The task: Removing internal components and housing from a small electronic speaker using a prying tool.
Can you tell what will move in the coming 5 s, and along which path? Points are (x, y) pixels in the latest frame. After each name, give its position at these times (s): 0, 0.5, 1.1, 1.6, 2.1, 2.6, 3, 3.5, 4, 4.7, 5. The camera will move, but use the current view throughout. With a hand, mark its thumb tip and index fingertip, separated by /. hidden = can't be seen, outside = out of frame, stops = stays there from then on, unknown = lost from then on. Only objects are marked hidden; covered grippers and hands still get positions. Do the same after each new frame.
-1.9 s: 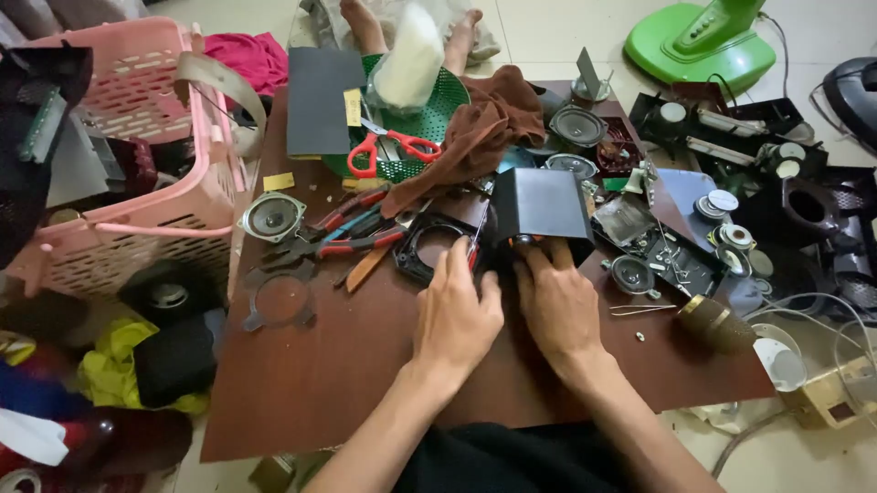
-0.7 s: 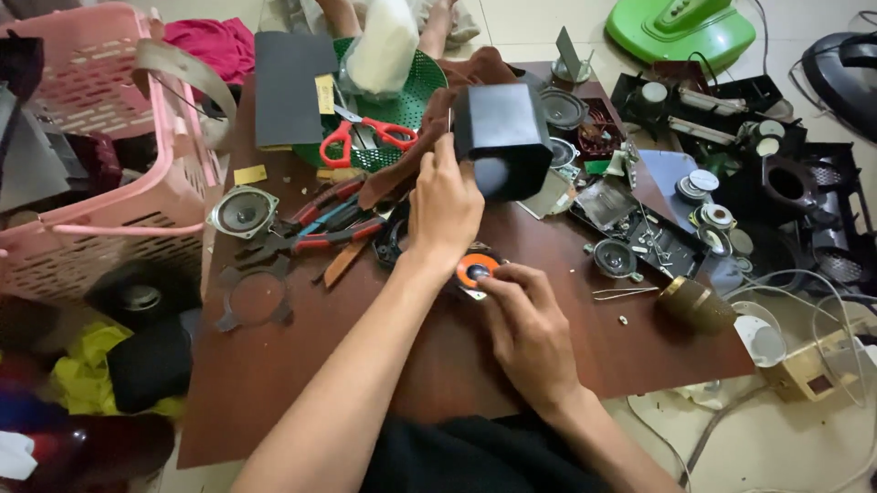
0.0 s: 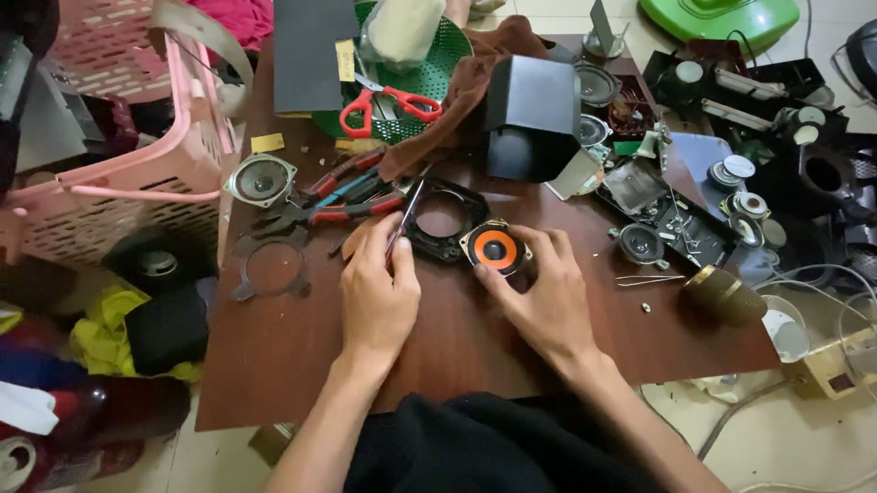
black speaker housing: (532, 118) (532, 118) (532, 118) (532, 118) (532, 118) (532, 118) (532, 118) (533, 165) (529, 171) (550, 139) (571, 120)
orange-cone speaker driver: (495, 249) (492, 249) (493, 249) (492, 249) (491, 252) (494, 254) (487, 265) stops
left hand: (402, 243)/(404, 216) (407, 245)/(409, 220) (407, 244)/(412, 222) (408, 244)/(412, 221) (411, 244)/(413, 220) (412, 245)/(414, 222) (417, 249)/(415, 224) (420, 252)/(417, 226) (422, 253)/(419, 227) (399, 234)/(401, 219) (397, 233)/(401, 223)
right hand: (479, 271)/(508, 228) (482, 252)/(508, 225) (477, 259)/(504, 225) (496, 251)/(507, 225) (510, 241)/(507, 225) (492, 266)/(499, 220) (547, 175)/(586, 151) (603, 131)/(607, 160) (527, 203)/(608, 152) (525, 189)/(619, 135) (539, 167)/(643, 123)

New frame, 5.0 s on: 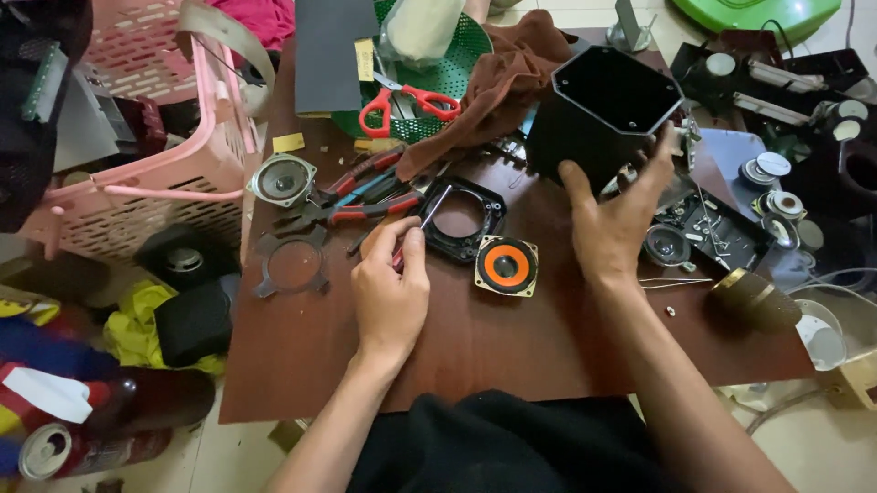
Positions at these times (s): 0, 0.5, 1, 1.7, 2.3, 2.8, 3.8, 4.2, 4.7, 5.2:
black speaker housing: (600, 118) (551, 132) (559, 132) (559, 132) (559, 132) (563, 132) (481, 253) (473, 262) stops
orange-cone speaker driver: (506, 266) (506, 266) (524, 262) (576, 254) hidden hidden (601, 252) stops
red-handled screwdriver: (418, 230) (422, 236) (450, 211) (372, 227) (389, 243) (408, 231) hidden hidden (435, 255) (435, 255)
left hand: (419, 233)/(423, 222) (427, 238)/(430, 226) (461, 262)/(448, 219) (395, 253)/(382, 215) (411, 259)/(400, 223) (421, 266)/(415, 247) (424, 234)/(415, 191) (406, 194)/(431, 198) (440, 224)/(446, 218) (448, 214)/(424, 253)
right hand: (564, 167)/(677, 121) (532, 201)/(613, 135) (494, 293)/(531, 225) (536, 269)/(588, 224) (563, 219)/(575, 201) (568, 161)/(567, 174) (520, 271)/(529, 225) (524, 288)/(528, 230) (461, 318)/(526, 199) (468, 319)/(505, 219)

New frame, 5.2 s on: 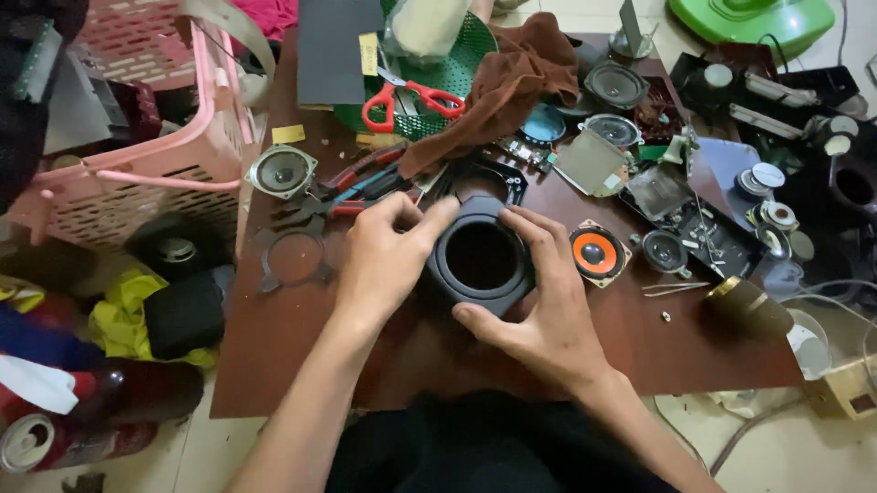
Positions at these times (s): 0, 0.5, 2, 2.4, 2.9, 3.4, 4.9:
black speaker housing: (480, 257) (502, 252) (508, 250) (510, 249) (506, 248) (503, 247) (498, 249)
small black screwdriver: hidden hidden hidden (397, 264) (376, 215) (410, 217) (438, 235)
left hand: (447, 207)/(422, 245) (362, 242)/(371, 251) (405, 263)/(386, 257) (387, 284)/(393, 262) (357, 229)/(364, 224) (390, 223)/(395, 213) (453, 226)/(441, 213)
right hand: (465, 312)/(505, 213) (514, 291)/(572, 214) (522, 280)/(555, 202) (522, 279)/(557, 202) (494, 305)/(560, 211) (489, 302)/(559, 208) (462, 295)/(544, 202)

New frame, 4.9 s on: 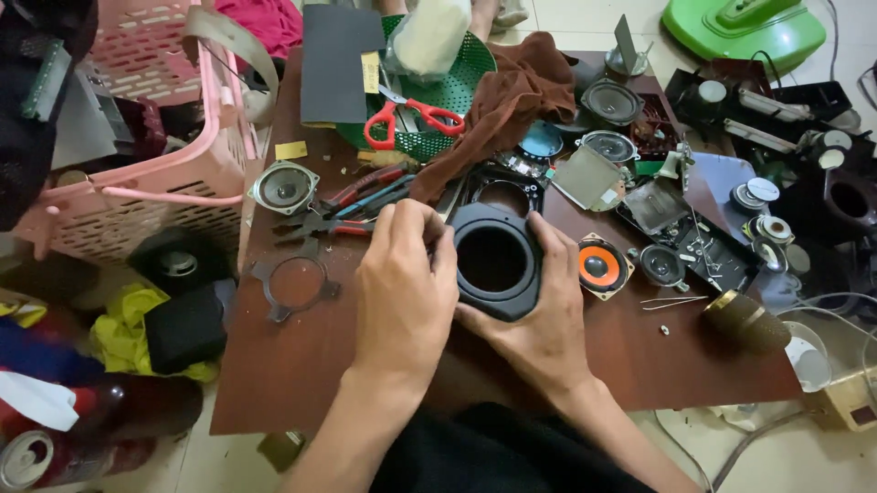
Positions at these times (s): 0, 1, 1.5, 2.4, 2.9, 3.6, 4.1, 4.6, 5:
black speaker housing: (492, 263) (491, 260) (497, 261) (526, 266) (529, 266) (528, 265) (527, 258) stops
small black screwdriver: (433, 249) (408, 255) (397, 258) (399, 271) (399, 278) (399, 278) (399, 278) hidden hidden
metal tweezers: hidden hidden hidden hidden (411, 212) (410, 212) (398, 232) (435, 247) (451, 275)
left hand: (447, 241)/(435, 228) (450, 235)/(438, 226) (428, 231)/(408, 232) (400, 223)/(395, 214) (383, 212)/(387, 203) (402, 224)/(398, 223) (332, 219)/(338, 219) (442, 249)/(436, 233) (474, 271)/(472, 255)
right hand: (457, 308)/(536, 217) (455, 302)/(533, 216) (462, 307)/(544, 219) (489, 318)/(576, 221) (491, 316)/(579, 217) (492, 313)/(583, 219) (538, 267)/(559, 236) (505, 266)/(503, 263) (490, 284)/(555, 204)

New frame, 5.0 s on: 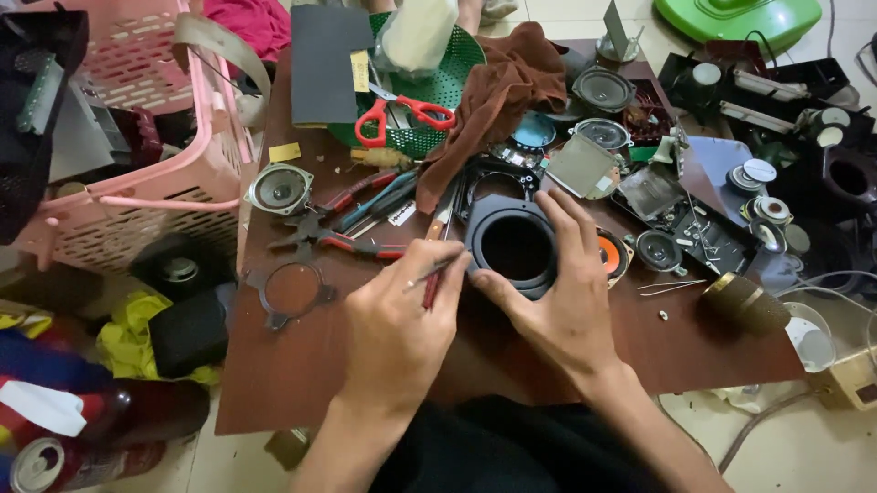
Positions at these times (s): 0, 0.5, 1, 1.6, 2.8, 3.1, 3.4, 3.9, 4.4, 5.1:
black speaker housing: (514, 249) (512, 249) (511, 249) (512, 249) (501, 260) (499, 264) (497, 264) (500, 266) (513, 255) (512, 253)
metal tweezers: (436, 270) (453, 259) (426, 260) (435, 219) (412, 218) (407, 219) (402, 219) (419, 214) (432, 265) (420, 235)
left hand: (459, 265)/(456, 249) (463, 252)/(461, 247) (467, 252)/(448, 248) (479, 225)/(466, 228) (468, 222)/(465, 217) (462, 223)/(460, 218) (460, 226)/(457, 219) (472, 222)/(475, 221) (472, 249)/(473, 241) (465, 235)/(460, 233)
right hand: (479, 278)/(541, 195) (480, 281)/(538, 197) (470, 282)/(534, 207) (471, 280)/(535, 210) (475, 303)/(523, 208) (473, 310)/(516, 213) (472, 313)/(513, 213) (476, 321)/(511, 207) (480, 301)/(545, 204) (481, 313)/(520, 201)

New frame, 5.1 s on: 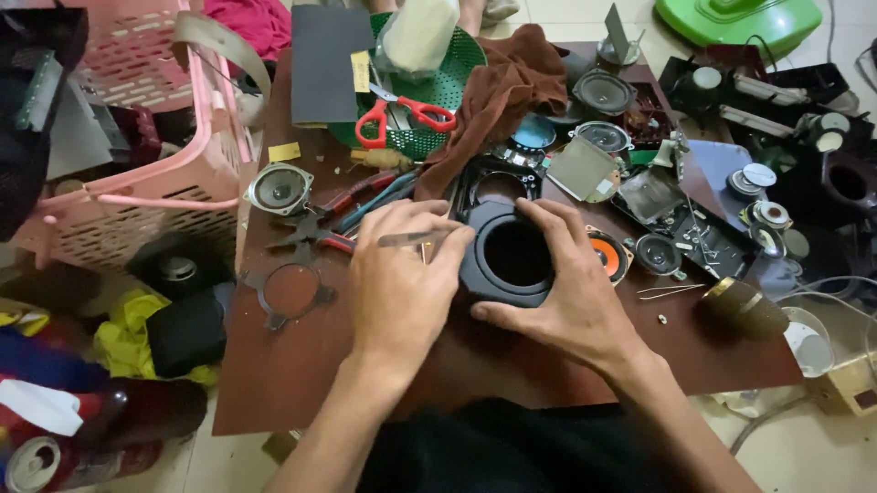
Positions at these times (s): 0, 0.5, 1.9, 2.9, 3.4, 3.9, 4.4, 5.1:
black speaker housing: (511, 255) (505, 256) (496, 276) (503, 257) (504, 259) (506, 257) (505, 257) (499, 252)
metal tweezers: (419, 237) (427, 234) (416, 257) (422, 253) (421, 250) (418, 225) (414, 237) (417, 235)
left hand: (465, 237)/(460, 235) (469, 229)/(469, 221) (468, 241)/(465, 237) (461, 237)/(453, 235) (463, 240)/(450, 236) (466, 223)/(454, 218) (463, 228)/(449, 229) (471, 220)/(459, 227)
right hand: (480, 315)/(519, 204) (478, 320)/(509, 206) (465, 345)/(537, 213) (475, 308)/(522, 215) (476, 308)/(522, 217) (477, 306)/(525, 217) (473, 310)/(521, 216) (489, 250)/(488, 203)

